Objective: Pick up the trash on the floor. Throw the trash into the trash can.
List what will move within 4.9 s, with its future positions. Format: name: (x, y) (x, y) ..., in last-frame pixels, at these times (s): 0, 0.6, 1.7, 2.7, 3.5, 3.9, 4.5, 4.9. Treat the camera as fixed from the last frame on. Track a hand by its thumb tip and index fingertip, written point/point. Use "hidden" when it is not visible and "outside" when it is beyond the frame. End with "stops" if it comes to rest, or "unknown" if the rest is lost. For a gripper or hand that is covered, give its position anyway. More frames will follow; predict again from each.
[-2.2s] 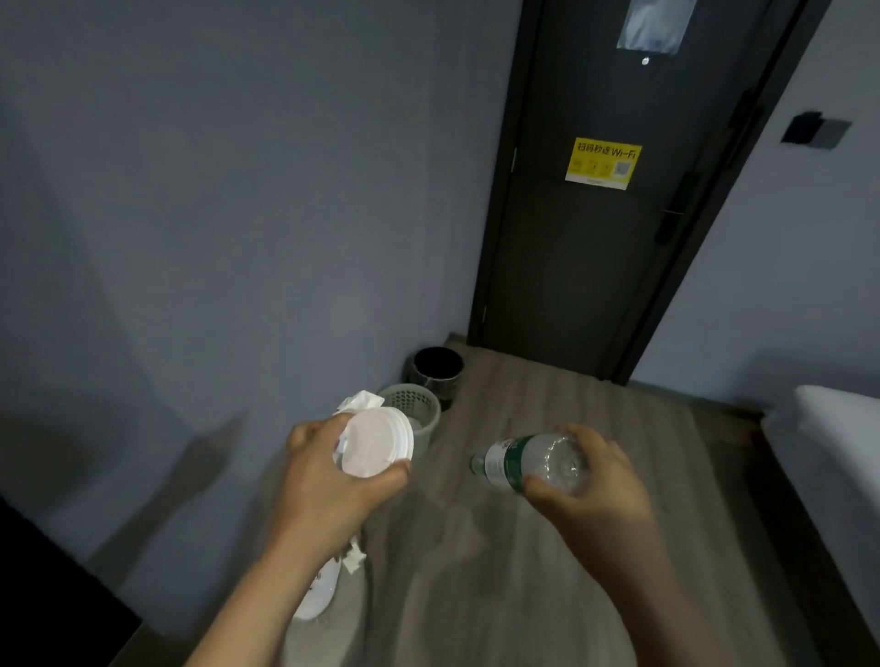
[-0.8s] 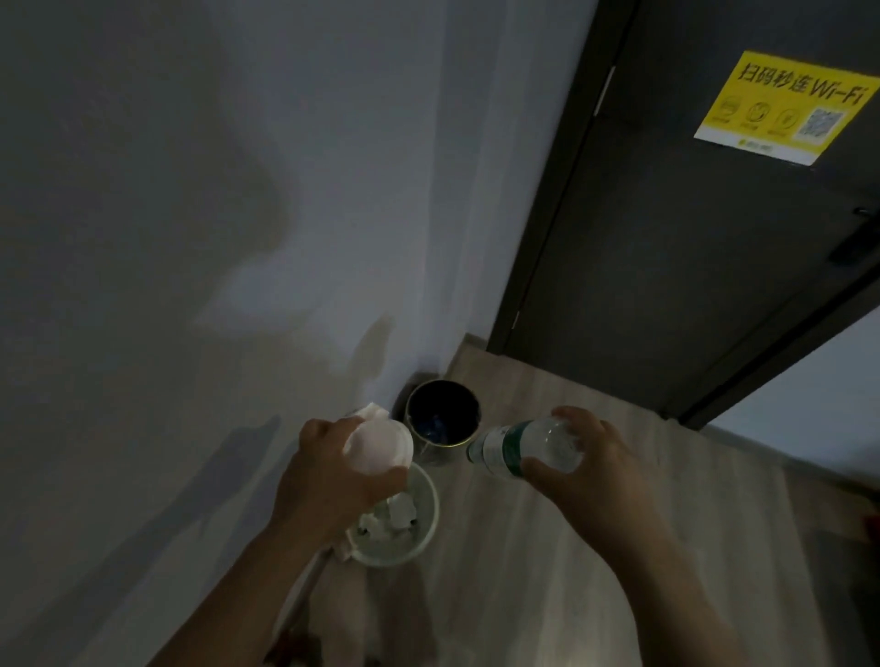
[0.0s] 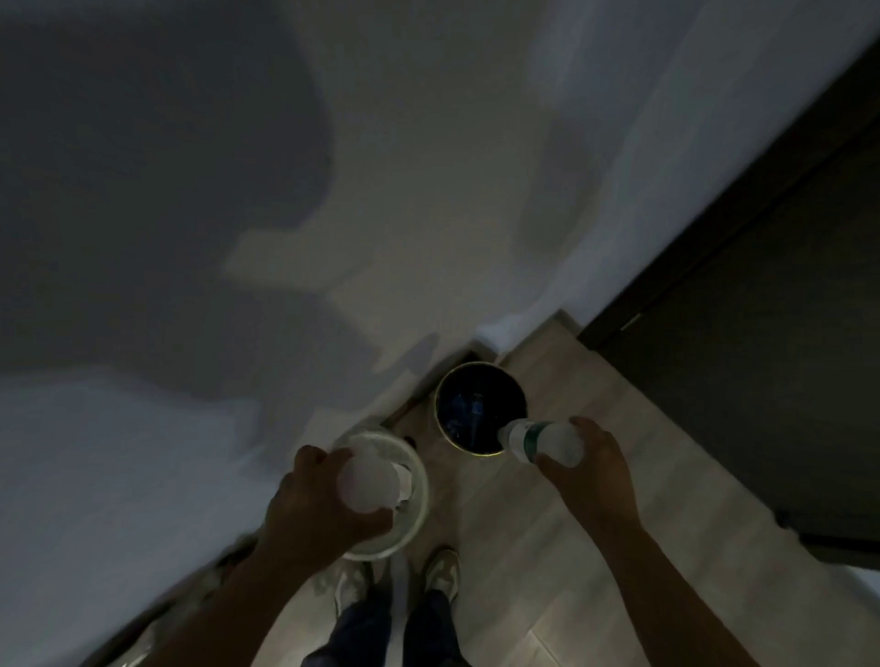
clear water bottle with green label: (542, 441) (499, 411) (474, 408) hidden hidden hidden hidden hidden
left hand: (395, 517)/(356, 449) (396, 494)/(369, 455) (371, 494)/(362, 469) (354, 63)/outside unknown
right hand: (535, 460)/(569, 421) (490, 426)/(521, 397) (443, 485)/(459, 455) (568, 88)/outside unknown

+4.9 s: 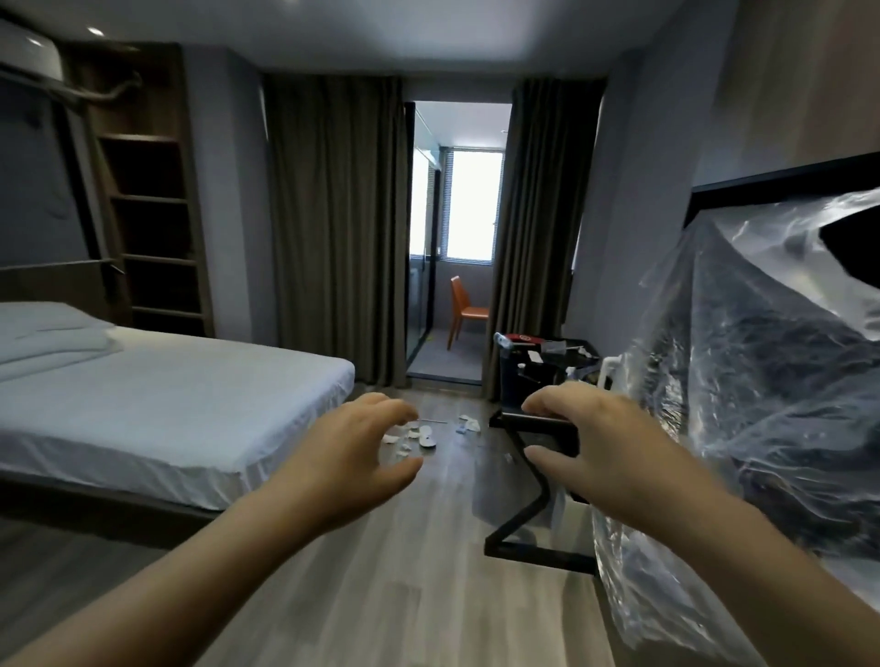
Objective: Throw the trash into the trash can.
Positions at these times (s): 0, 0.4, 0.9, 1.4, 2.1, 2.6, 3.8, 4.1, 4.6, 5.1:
left hand: (425, 457)/(423, 411) (407, 418)/(403, 392) (358, 373)/(357, 359) (368, 347)/(368, 339) (369, 331)/(368, 327) (373, 321)/(373, 320) (382, 324)/(381, 325) (381, 344)/(380, 345) (385, 393)/(385, 394) (391, 429)/(391, 428)
right hand: (521, 444)/(517, 404) (467, 400)/(463, 377) (404, 362)/(402, 349) (407, 344)/(407, 336) (402, 333)/(402, 329) (402, 328)/(402, 325) (402, 331)/(403, 333) (400, 350)/(401, 351) (403, 394)/(404, 395) (405, 429)/(407, 427)

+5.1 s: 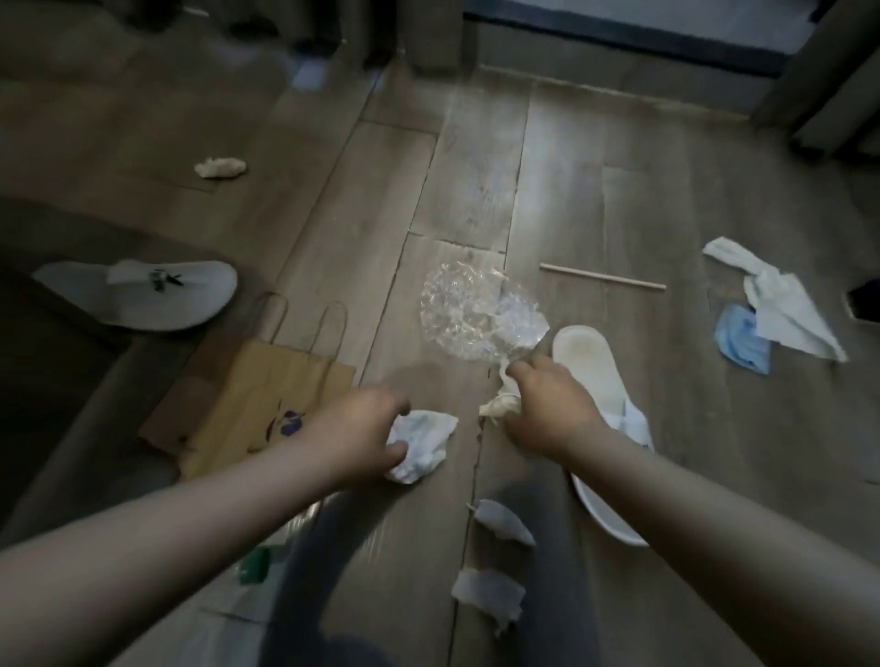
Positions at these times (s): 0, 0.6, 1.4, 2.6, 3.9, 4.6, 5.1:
clear water bottle with green cap and label: (253, 561) (253, 561) (253, 561) (253, 561) (149, 581) (150, 596) (142, 608)
crumpled white tissues: (503, 397) (503, 448) (480, 518) (392, 428) (314, 385) (328, 394) (332, 406)
brown paper coffee bag: (261, 406) (261, 406) (261, 406) (261, 406) (240, 422) (247, 434) (259, 455)
left hand: (411, 434)/(413, 405) (369, 507)/(372, 471) (341, 538)/(344, 497) (238, 568)/(235, 502) (231, 573)/(221, 518) (226, 574)/(213, 523) (222, 579)/(211, 516)
right hand: (500, 407)/(507, 377) (502, 470)/(514, 449) (477, 592)/(469, 492) (400, 487)/(390, 420) (275, 421)/(333, 343) (301, 426)/(342, 371) (307, 443)/(330, 394)

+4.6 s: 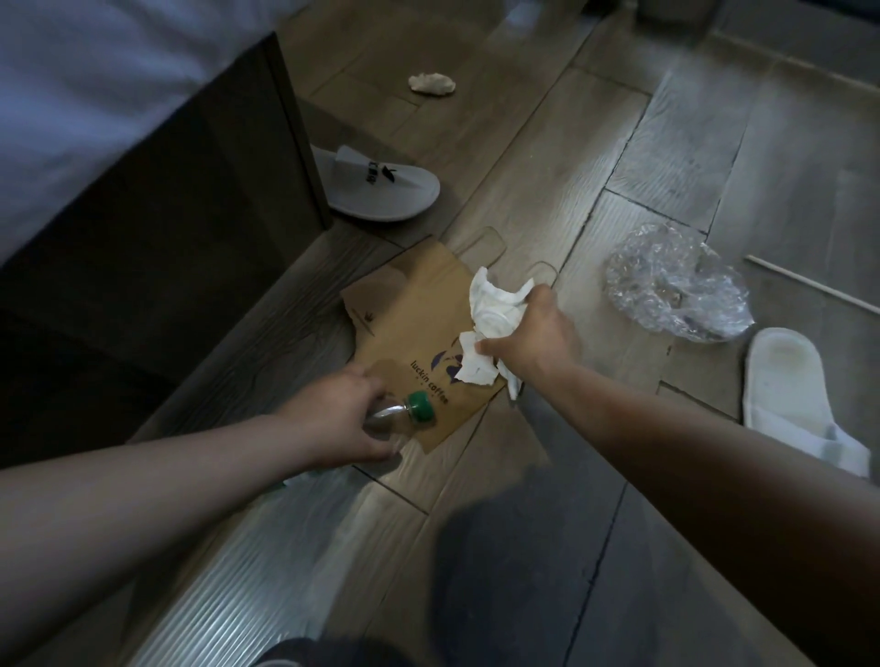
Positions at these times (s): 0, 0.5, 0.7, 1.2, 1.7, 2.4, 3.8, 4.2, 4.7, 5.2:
clear water bottle with green cap and label: (330, 443) (331, 452) (334, 449) (392, 427) (411, 433) hidden hidden hidden hidden hidden
crumpled white tissues: (494, 323) (501, 335) (506, 335) (556, 376) (556, 377) hidden hidden hidden hidden hidden
brown paper coffee bag: (422, 334) (433, 355) (434, 363) (481, 380) (488, 371) hidden hidden hidden hidden hidden
left hand: (404, 448)/(391, 400) (410, 449)/(400, 391) (417, 439)/(407, 380) (465, 417)/(450, 383) (482, 404)/(461, 379) unknown
right hand: (477, 341)/(525, 302) (485, 358)/(512, 319) (494, 359)/(517, 323) (541, 388)/(561, 358) (548, 382)/(558, 354) unknown

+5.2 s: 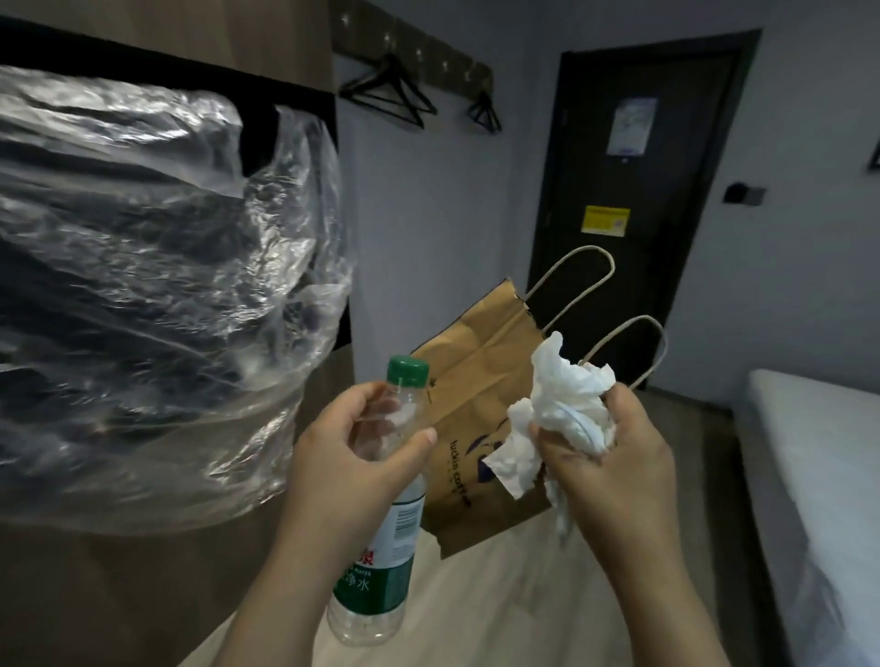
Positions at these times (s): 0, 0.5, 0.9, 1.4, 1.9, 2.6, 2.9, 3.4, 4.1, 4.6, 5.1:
clear water bottle with green cap and label: (385, 509) (379, 362) (433, 333) (483, 295) (480, 276) (496, 259) (487, 262) (469, 261) (466, 302) (461, 328) (458, 332)
crumpled white tissues: (562, 408) (455, 289) (495, 268) (539, 249) (526, 236) (539, 232) (525, 238) (499, 254) (486, 304) (476, 330) (470, 340)
brown paper coffee bag: (481, 417) (459, 348) (493, 323) (529, 302) (520, 284) (528, 267) (517, 273) (492, 284) (480, 329) (471, 355) (467, 363)
left hand: (435, 434)/(407, 390) (407, 327)/(395, 305) (453, 309)/(447, 295) (495, 282)/(487, 271) (489, 269)/(482, 260) (500, 254)/(495, 246) (490, 258)/(485, 252) (471, 263)/(468, 256) (468, 305)/(459, 304) (464, 331)/(455, 330) (461, 335)/(454, 334)
right hand: (531, 423)/(565, 397) (484, 344)/(497, 320) (513, 307)/(524, 298) (545, 282)/(555, 278) (533, 265)/(539, 260) (539, 252)/(547, 247) (526, 256)/(532, 251) (500, 267)/(503, 264) (488, 310)/(488, 309) (476, 335)/(478, 335) (472, 345)/(474, 344)

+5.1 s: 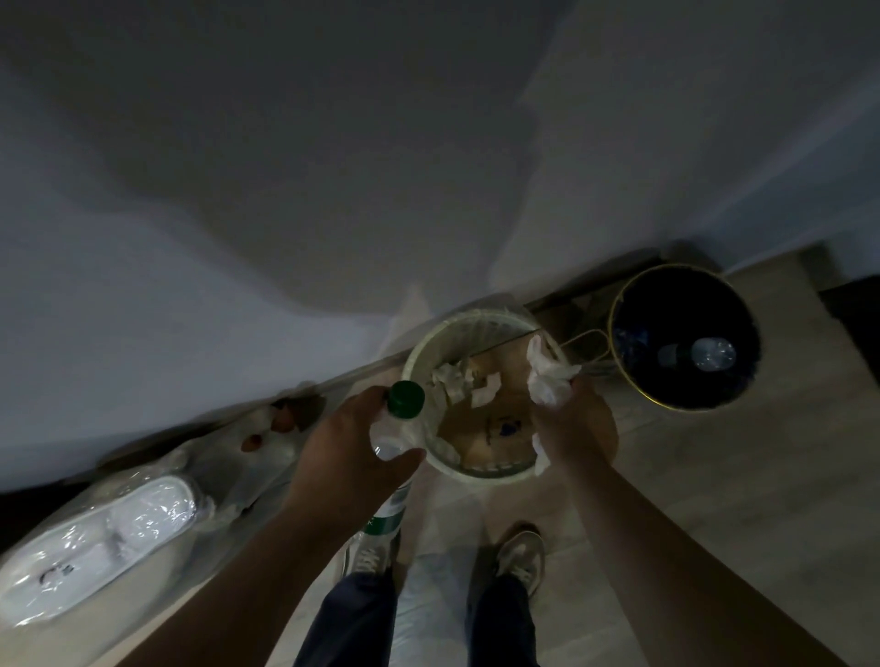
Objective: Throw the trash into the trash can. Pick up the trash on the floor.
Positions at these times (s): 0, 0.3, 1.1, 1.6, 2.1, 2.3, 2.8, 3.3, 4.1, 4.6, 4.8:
clear water bottle with green cap and label: (393, 461) (399, 454) (524, 437) (835, 342) outside outside hidden hidden hidden hidden hidden
crumpled white tissues: (547, 378) (507, 389) hidden hidden hidden (802, 596) hidden hidden hidden hidden hidden
brown paper coffee bag: (498, 406) (494, 403) (520, 420) (520, 420) (520, 420) (520, 420) hidden hidden hidden hidden hidden
left hand: (428, 450)/(407, 399) (434, 445)/(413, 394) (547, 431)/(527, 367) (795, 332)/(779, 282) outside/(844, 411) outside unknown
right hand: (539, 403)/(566, 383) (492, 413)/(531, 356) (620, 469)/(626, 434) (829, 520)/(835, 478) outside outside unknown

